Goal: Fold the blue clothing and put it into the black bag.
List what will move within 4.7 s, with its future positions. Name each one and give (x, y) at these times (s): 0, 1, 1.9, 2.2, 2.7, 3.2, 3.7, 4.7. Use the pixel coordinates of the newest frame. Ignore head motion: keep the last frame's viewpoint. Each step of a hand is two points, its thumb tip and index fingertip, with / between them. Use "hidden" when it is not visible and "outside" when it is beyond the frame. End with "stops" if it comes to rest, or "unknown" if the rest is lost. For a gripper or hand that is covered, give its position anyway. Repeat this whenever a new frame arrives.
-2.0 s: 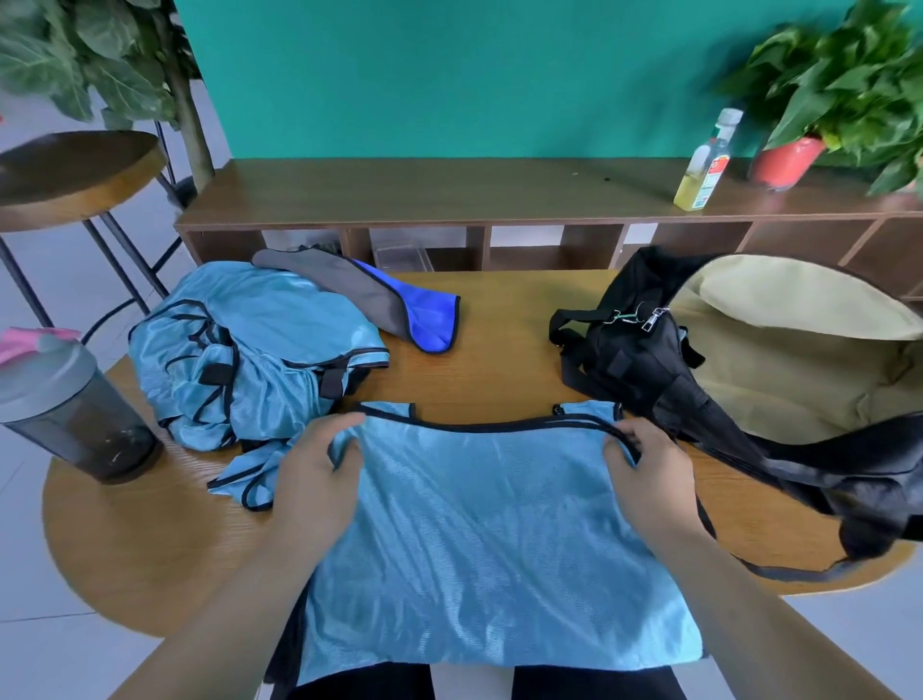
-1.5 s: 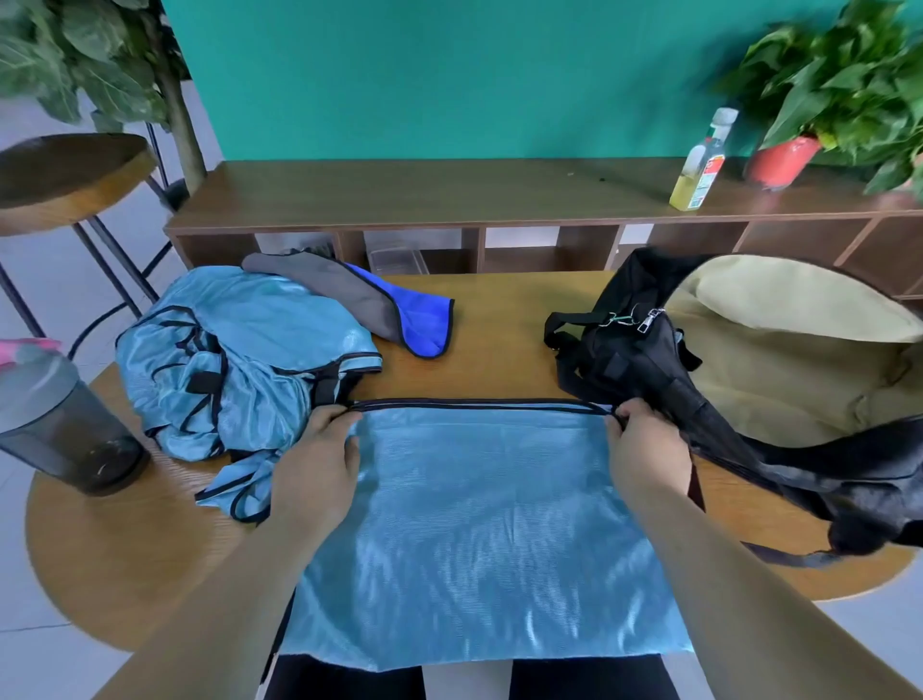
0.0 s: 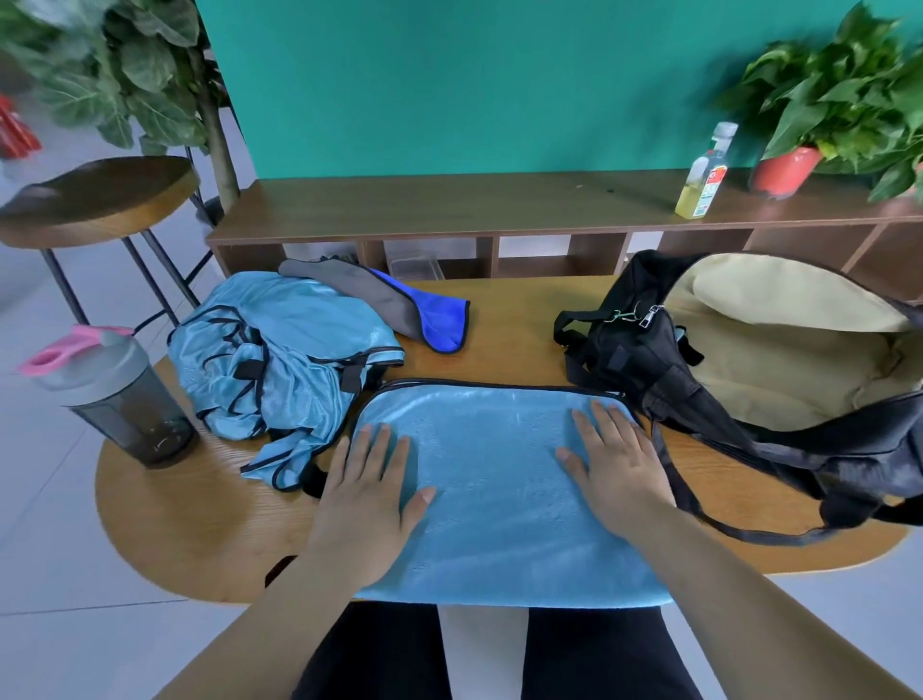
light blue vest with black trim: (490, 494) (498, 494) (498, 502) (444, 497) (408, 515) (422, 519) (458, 508) (474, 503)
left hand: (430, 484)/(402, 434) (586, 589)/(561, 499) (657, 578)/(664, 521) (515, 500)/(517, 460) (328, 539)/(337, 528) (339, 531)/(339, 517) (389, 434)/(363, 409) (367, 452)/(355, 417)
right hand: (563, 443)/(582, 403) (594, 448)/(599, 408) (617, 402)/(625, 389) (568, 366)/(570, 358) (412, 368)/(415, 364) (441, 443)/(444, 408) (544, 472)/(555, 446) (557, 432)/(563, 402)

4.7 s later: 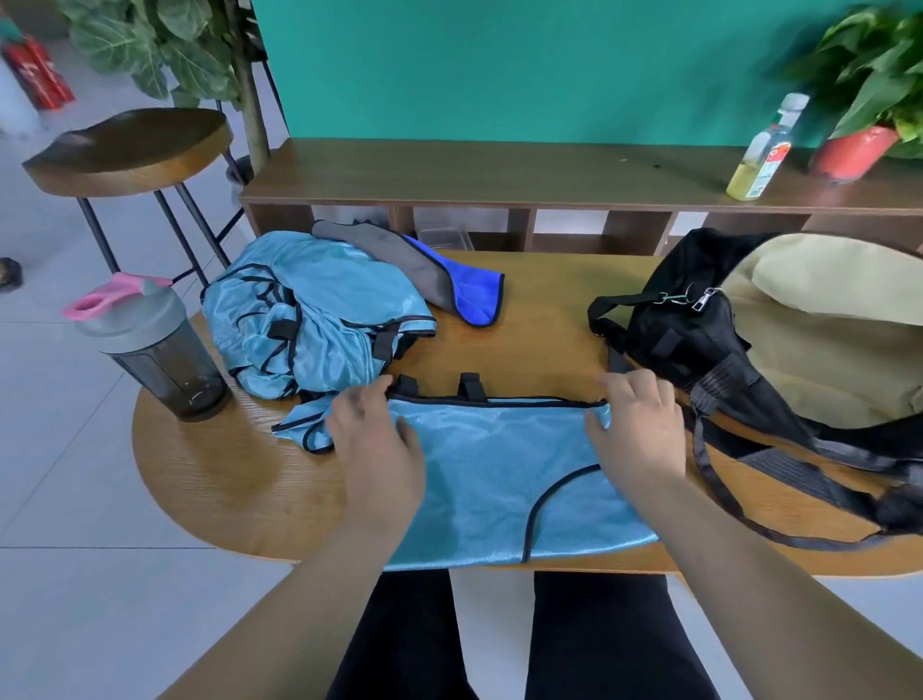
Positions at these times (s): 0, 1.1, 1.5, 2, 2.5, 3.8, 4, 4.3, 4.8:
light blue vest with black trim: (505, 479) (494, 475) (504, 474) (505, 468) (511, 460) (524, 457) (524, 457) (504, 452) (505, 457)
left hand: (398, 421)/(388, 384) (466, 453)/(441, 398) (479, 461)/(462, 408) (484, 471)/(462, 410) (498, 445)/(484, 397) (469, 415)/(447, 375) (534, 459)/(517, 409) (564, 513)/(557, 447) (632, 576)/(599, 472)
right hand: (593, 414)/(601, 384) (515, 405)/(504, 381) (534, 423)/(542, 387) (539, 445)/(544, 400) (541, 440)/(549, 397) (604, 403)/(593, 378) (629, 403)/(631, 382) (601, 411)/(611, 390) (611, 423)/(615, 404)

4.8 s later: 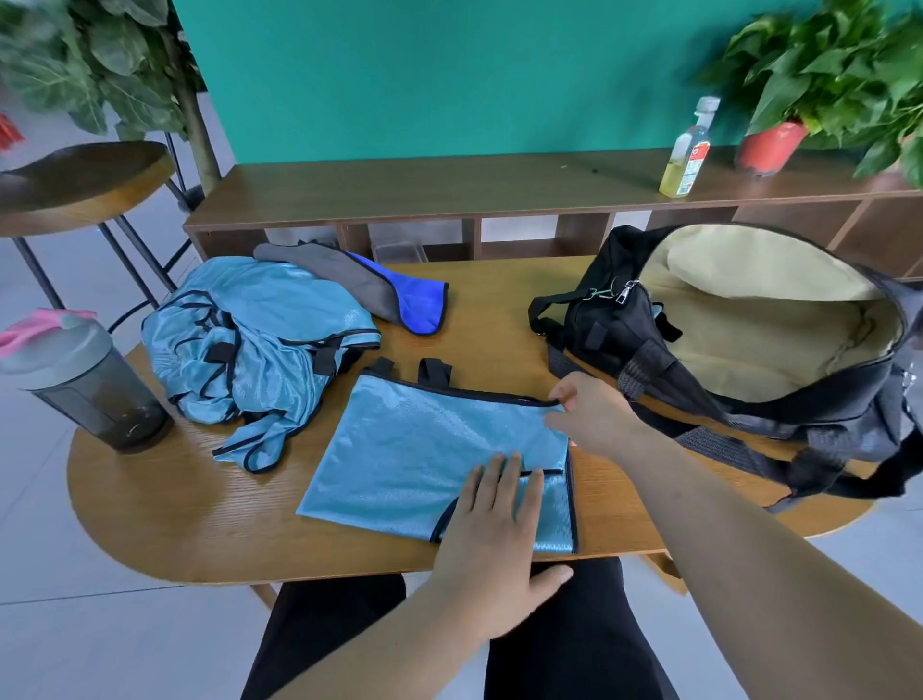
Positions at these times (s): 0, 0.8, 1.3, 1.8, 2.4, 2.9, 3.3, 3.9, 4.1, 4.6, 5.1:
light blue vest with black trim: (444, 459) (407, 460) (381, 470) (382, 472) (392, 464) (393, 466) (427, 462) (430, 446) (428, 452) stops
left hand: (569, 561)/(534, 465) (462, 486)/(461, 423) (347, 475)/(358, 464) (324, 453)/(316, 440) (390, 402)/(365, 372) (370, 392)/(372, 373) (384, 403)/(378, 383) (394, 427)/(407, 400) (387, 429)/(400, 401) (425, 437)/(420, 395) (437, 449)/(413, 397)
right hand: (548, 416)/(551, 398) (480, 366)/(482, 363) (398, 377)/(394, 367) (384, 454)/(389, 417) (373, 461)/(379, 414) (394, 470)/(396, 425) (446, 482)/(431, 431) (414, 506)/(417, 503) (429, 506)/(432, 504) (456, 453)/(443, 423) (441, 433)/(444, 387)

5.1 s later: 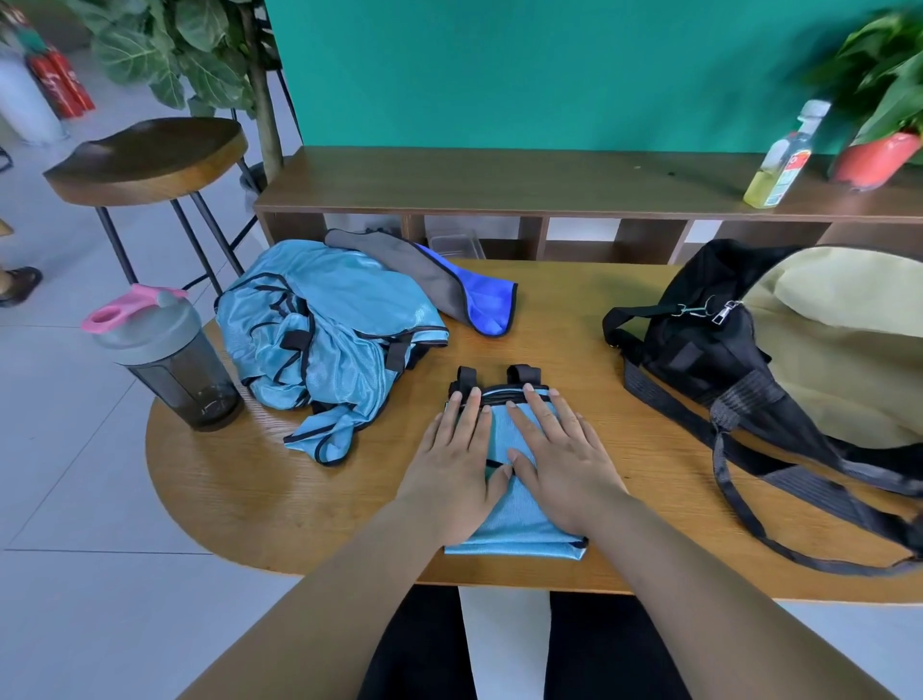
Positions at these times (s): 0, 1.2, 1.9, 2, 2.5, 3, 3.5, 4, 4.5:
left hand: (509, 460)/(485, 402) (474, 518)/(498, 468) (473, 501)/(488, 472) (476, 500)/(483, 481) (462, 447)/(447, 413) (497, 475)/(493, 430) (497, 480)/(484, 426) (488, 474)/(472, 418) (487, 466)/(452, 413)
right hand: (514, 444)/(518, 395) (553, 530)/(547, 511) (567, 516)/(551, 478) (574, 500)/(562, 481) (548, 432)/(563, 441) (548, 441)/(548, 434) (545, 456)/(544, 418) (504, 460)/(499, 417) (513, 457)/(527, 450)

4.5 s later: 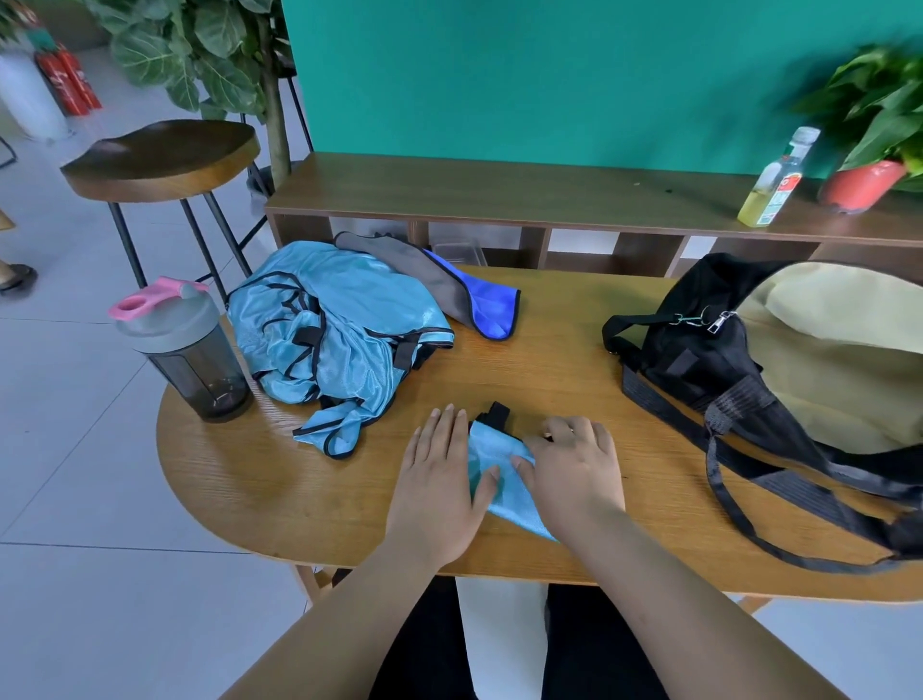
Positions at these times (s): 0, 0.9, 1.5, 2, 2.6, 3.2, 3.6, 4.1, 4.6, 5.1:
light blue vest with black trim: (502, 473) (541, 510) (554, 508) (661, 480) outside outside (885, 370) hidden hidden hidden
black duffel bag with beige lining: (793, 375) (793, 375) (793, 375) (793, 375) (793, 375) (761, 398) (758, 401) (763, 415) (764, 416) (746, 408)
left hand: (492, 462)/(459, 410) (508, 457)/(473, 466) (541, 462)/(522, 457) (633, 432)/(637, 420) (790, 399)/(768, 352) (699, 365)/(723, 353) (692, 356)/(748, 347) (708, 356)/(759, 352) (709, 359)/(759, 350) (695, 353)/(734, 348)
right hand: (517, 454)/(529, 448) (552, 464)/(584, 498) (569, 470)/(574, 497) (676, 435)/(695, 394) (892, 382)/(897, 345) (873, 393)/(857, 379) (806, 355)/(795, 347) (726, 348)/(731, 332) (732, 347)/(743, 325) (694, 359)/(701, 328)

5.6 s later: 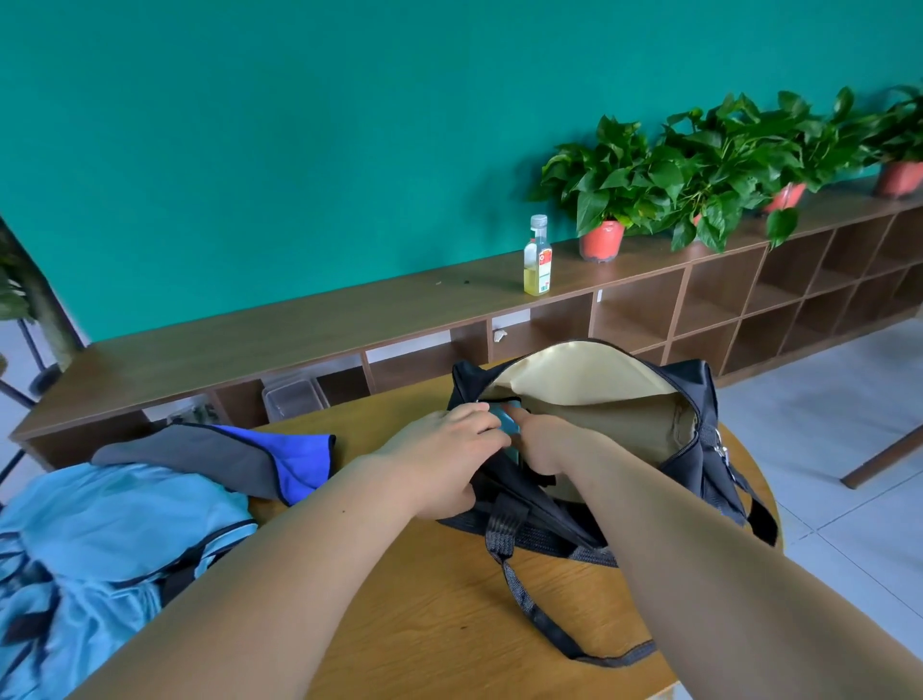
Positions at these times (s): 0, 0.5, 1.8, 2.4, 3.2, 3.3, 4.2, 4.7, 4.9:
light blue vest with black trim: (127, 522) (127, 522) (127, 522) (144, 539) (121, 623) (188, 626) (208, 579) (220, 593) (243, 606)
black duffel bag with beige lining: (598, 447) (565, 431) stops
left hand: (468, 476)/(509, 430) (405, 495)/(443, 433) outside/(163, 648) outside/(148, 655) outside/(122, 666) outside/(87, 685) outside/(195, 649) outside/(190, 662) outside/(182, 676)
right hand: (540, 453)/(521, 390) (519, 423)/(521, 440) (160, 637)/(142, 596) (235, 617)/(219, 586) (143, 541)/(98, 557) (195, 545)/(179, 544) (220, 570)/(215, 504) (240, 640)/(265, 574) (302, 678)/(281, 630)

